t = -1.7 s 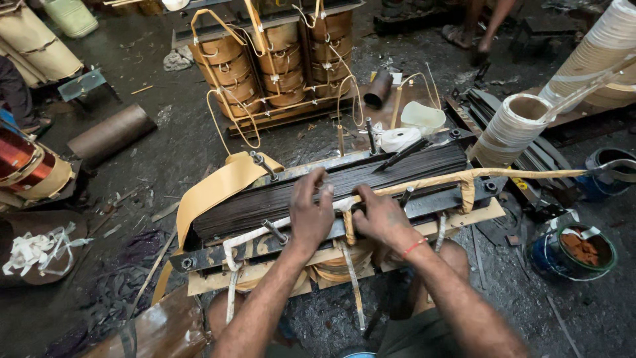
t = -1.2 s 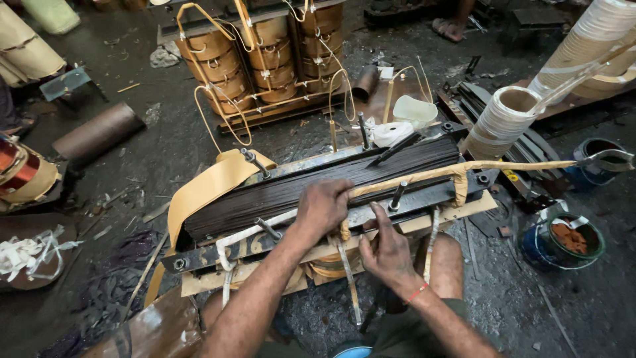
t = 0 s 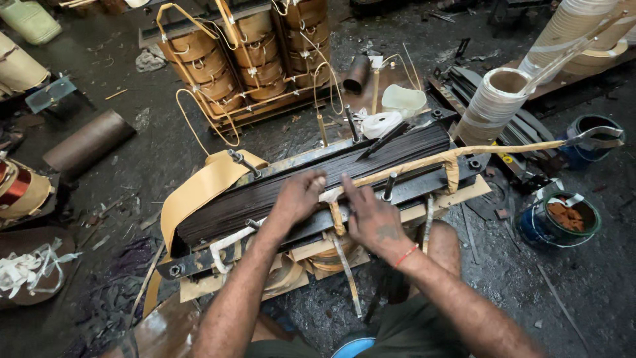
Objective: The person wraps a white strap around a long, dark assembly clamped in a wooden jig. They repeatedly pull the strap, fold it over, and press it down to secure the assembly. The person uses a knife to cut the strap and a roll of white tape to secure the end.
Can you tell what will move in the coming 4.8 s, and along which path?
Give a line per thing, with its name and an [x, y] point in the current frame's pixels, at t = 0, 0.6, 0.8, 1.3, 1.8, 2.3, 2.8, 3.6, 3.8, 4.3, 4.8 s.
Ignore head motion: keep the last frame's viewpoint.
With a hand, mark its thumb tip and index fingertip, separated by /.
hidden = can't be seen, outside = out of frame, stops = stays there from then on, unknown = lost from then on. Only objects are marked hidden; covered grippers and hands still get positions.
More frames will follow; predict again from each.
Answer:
roll of white tape: [382, 123] [382, 123] [382, 123] hidden hidden hidden [354, 228] [305, 337] [300, 348] [302, 356] outside
strip of white cloth tape: hidden hidden hidden hidden hidden hidden hidden [407, 298] [426, 300] [375, 313] [373, 314]
left hand: [321, 181]/[321, 172] [315, 199]/[316, 191] [313, 194]/[311, 181] [321, 293]/[305, 269] [315, 312]/[302, 288] [296, 326]/[277, 301] [307, 310]/[270, 264] [313, 349]/[301, 295] [309, 348]/[300, 303] outside/[306, 322] outside/[299, 331]
right hand: [356, 215]/[349, 174] [379, 230]/[381, 194] [443, 206]/[453, 172] [368, 128]/[374, 117] [371, 134]/[368, 113] [385, 134]/[376, 111] [380, 213]/[365, 173] [532, 268]/[523, 251] [584, 242]/[578, 248] [544, 225]/[547, 221] [371, 141]/[366, 135]

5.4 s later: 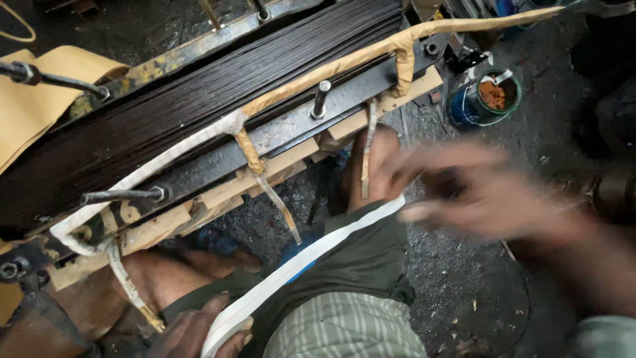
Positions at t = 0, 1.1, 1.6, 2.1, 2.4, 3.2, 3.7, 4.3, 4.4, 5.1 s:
roll of white tape: [228, 339] [278, 334] outside [279, 354] outside outside outside outside outside outside
black-handled knife: hidden [401, 204] [316, 299] [291, 329] [272, 352] outside [308, 337] [322, 299] [332, 287] [310, 262]
strip of white cloth tape: [303, 259] [337, 252] [324, 250] [321, 256] [308, 247] [311, 257] [302, 293] [319, 265] [330, 253] [315, 266]
left hand: [236, 332]/[220, 296] [291, 348]/[294, 305] [263, 349]/[273, 312] outside/[250, 293] outside/[283, 327] outside outside outside/[255, 324] outside/[233, 315] [267, 347]/[278, 329]
right hand: [384, 212]/[361, 190] [384, 226]/[398, 189] [332, 311]/[318, 286] [307, 339]/[285, 322] [299, 356]/outside outside outside [301, 333]/[291, 308] [307, 312]/[307, 308] [290, 300]/[290, 309]

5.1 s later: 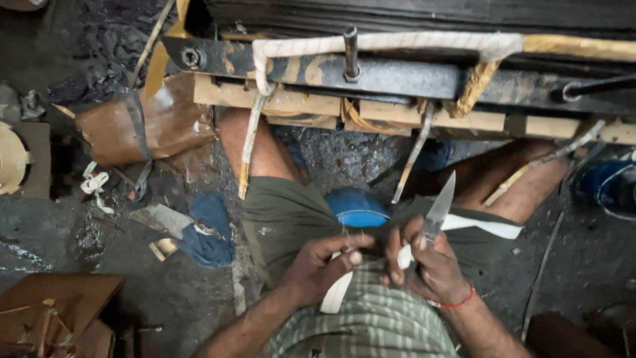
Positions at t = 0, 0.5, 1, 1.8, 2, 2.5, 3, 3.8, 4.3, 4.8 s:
roll of white tape: [337, 288] [334, 291] [256, 166] outside outside stops
black-handled knife: [436, 215] [389, 227] [413, 192] [415, 195] [410, 186] [422, 195] [415, 190] [402, 200] [408, 213] hidden
strip of white cloth tape: [467, 223] [454, 212] [468, 209] [465, 206] [467, 205] [469, 205] [464, 211] [450, 214] [373, 218] [418, 209]
left hand: [358, 260]/[368, 251] [355, 262]/[356, 271] [268, 142]/[250, 98] outside outside outside [156, 150]/[142, 142] [325, 206]/[317, 175] [278, 171]/[282, 165] [312, 176]/[316, 166]
right hand: [421, 236]/[405, 244] [380, 229]/[382, 232] [397, 198]/[388, 193] [400, 212]/[403, 180] [395, 207]/[401, 176] [403, 204]/[412, 178] [393, 203]/[400, 178] [377, 211]/[392, 175] [388, 235]/[397, 196] outside

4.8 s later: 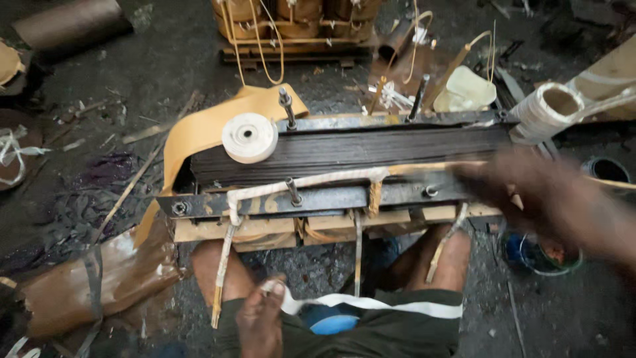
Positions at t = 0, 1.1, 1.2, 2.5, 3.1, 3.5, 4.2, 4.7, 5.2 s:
strip of white cloth tape: [370, 304] [386, 300] [385, 299] [397, 315] [392, 320] [378, 308] [399, 307] [388, 298] [372, 297]
left hand: [277, 292]/[279, 282] [314, 299]/[321, 295] [320, 296]/[326, 294] [328, 277]/[335, 274] [339, 275]/[341, 267] [368, 299]/[370, 292] [357, 284]/[364, 280] [363, 304]/[371, 291] [372, 297]/[376, 279]
right hand: [497, 185]/[470, 167] [421, 124]/[415, 109] [432, 116]/[430, 99] [462, 103]/[471, 103] [500, 167]/[543, 136] [379, 286]/[394, 241] [384, 300]/[379, 273] [403, 300]/[390, 291] [395, 284]/[382, 267]

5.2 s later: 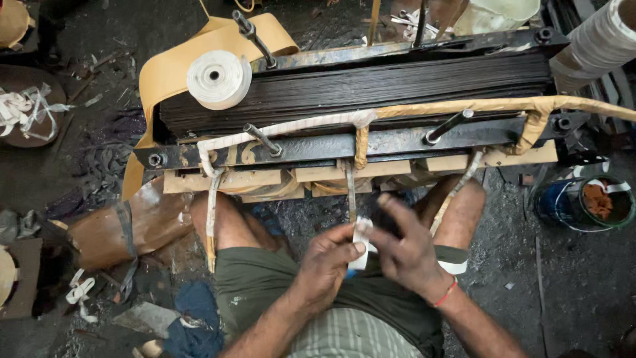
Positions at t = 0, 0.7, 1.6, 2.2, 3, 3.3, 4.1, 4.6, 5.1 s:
strip of white cloth tape: [360, 249] [367, 229] [352, 227] [351, 229] [373, 246] [375, 246] [401, 237] [383, 213] [390, 209]
left hand: [359, 249]/[367, 231] [337, 162]/[335, 139] [346, 141]/[346, 130] [344, 150]/[334, 124] [352, 158]/[330, 146] [359, 162]/[348, 150] [362, 171]/[356, 156] [361, 165]/[313, 152] [363, 153]/[340, 128]
right hand: [387, 237]/[370, 219] [405, 144]/[401, 137] [373, 143]/[365, 122] [380, 162]/[388, 138] [394, 157]/[409, 137] [395, 170]/[407, 159] [399, 170]/[405, 168] [397, 174]/[401, 168] [407, 168]/[415, 170]

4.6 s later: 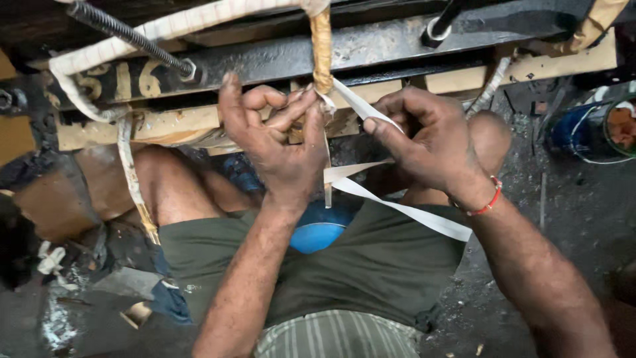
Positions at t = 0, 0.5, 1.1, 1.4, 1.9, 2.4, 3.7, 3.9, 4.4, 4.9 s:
strip of white cloth tape: [348, 183] [355, 178] [374, 196] [334, 148] [297, 153] [222, 201] outside [119, 195] outside outside
left hand: [318, 111]/[232, 90] [318, 93]/[248, 36] [331, 63]/outside [327, 66]/outside [334, 128]/[270, 85] [313, 109]/[293, 81] outside [151, 252]/[136, 241] [276, 151]/[257, 115] [329, 131]/[333, 128]
right hand: [371, 126]/[377, 117] [385, 117]/[397, 120] [377, 154]/[398, 153] [332, 190]/[359, 195] [273, 191]/[298, 198] [157, 290]/[184, 267] [104, 97]/[114, 84] [38, 83]/[48, 64] outside outside

